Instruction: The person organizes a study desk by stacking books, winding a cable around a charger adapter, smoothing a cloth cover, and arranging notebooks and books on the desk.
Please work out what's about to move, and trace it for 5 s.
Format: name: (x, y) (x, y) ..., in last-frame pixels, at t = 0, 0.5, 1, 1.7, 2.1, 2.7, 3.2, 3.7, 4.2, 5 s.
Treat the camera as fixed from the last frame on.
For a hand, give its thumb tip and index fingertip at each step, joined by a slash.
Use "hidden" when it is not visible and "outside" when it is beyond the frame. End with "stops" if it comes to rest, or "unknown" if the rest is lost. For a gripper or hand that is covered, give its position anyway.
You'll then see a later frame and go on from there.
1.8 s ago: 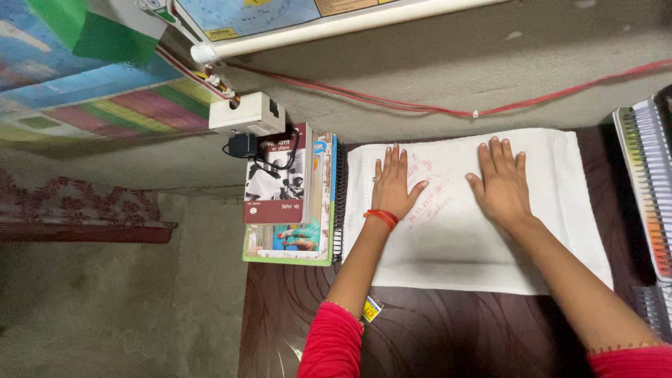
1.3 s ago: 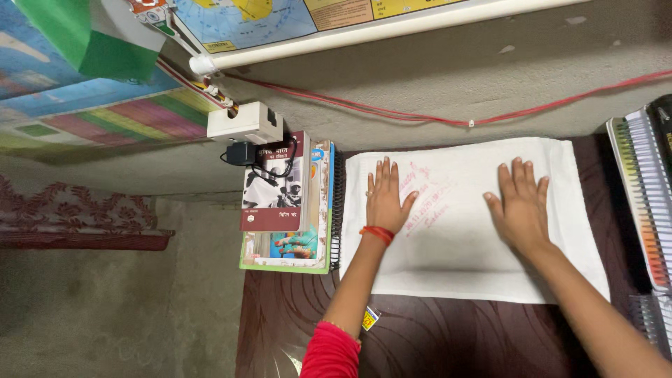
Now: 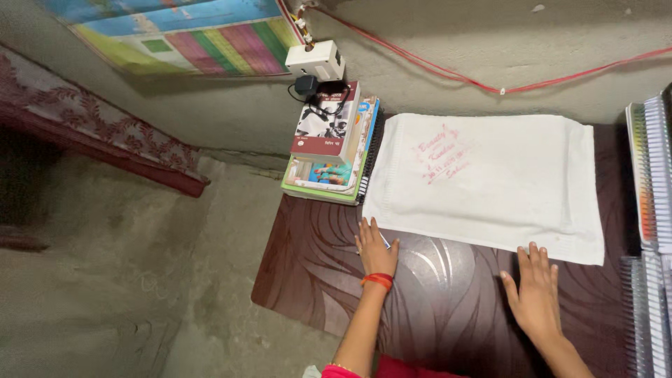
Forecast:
small yellow matchbox: (384, 240) (399, 259) (444, 317) outside outside outside outside hidden hidden hidden
left hand: (397, 242)/(371, 218) (414, 256)/(389, 237) (462, 323)/(452, 291) outside outside outside outside unknown
right hand: (503, 273)/(524, 248) (527, 300)/(547, 273) (508, 330)/(534, 307) outside outside outside outside unknown

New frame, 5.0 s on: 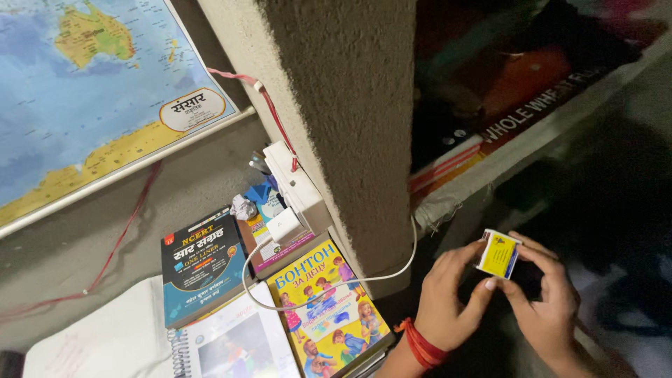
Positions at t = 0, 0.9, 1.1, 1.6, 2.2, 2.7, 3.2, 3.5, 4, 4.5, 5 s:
small yellow matchbox: (499, 254) (497, 117) (490, 123) (488, 123) (487, 121) (488, 127) (488, 127) (488, 127) hidden hidden hidden
left hand: (490, 280)/(478, 244) (501, 188)/(484, 151) (500, 190)/(485, 156) (494, 188)/(483, 158) (500, 193)/(488, 160) (500, 195)/(488, 163) (508, 224)/(495, 184) (492, 293)/(483, 253) outside outside outside
right hand: (496, 278)/(521, 247) (503, 133)/(509, 108) (496, 134)/(494, 118) (482, 130)/(486, 116) (479, 148)/(470, 113) (481, 154)/(477, 106) (506, 210)/(512, 178) (519, 277)/(521, 246) outside/(467, 374) outside outside

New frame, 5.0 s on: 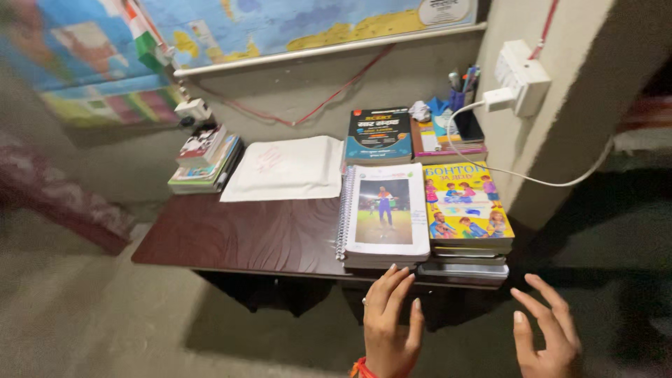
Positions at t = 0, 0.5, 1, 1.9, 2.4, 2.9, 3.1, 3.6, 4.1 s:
left hand: (413, 300)/(408, 274) (347, 341)/(339, 319) (217, 353)/(224, 345) (201, 321)/(210, 326) (225, 297)/(225, 304) (224, 302)/(226, 307) (198, 295)/(199, 299) (145, 279)/(152, 282) (115, 287)/(122, 290)
right hand: (518, 312)/(514, 291) (445, 315)/(439, 297) (345, 313)/(339, 299) (316, 275)/(315, 267) (330, 267)/(328, 265) (327, 286)/(326, 280) (313, 280)/(312, 274) (254, 246)/(256, 244) (230, 266)/(234, 261)

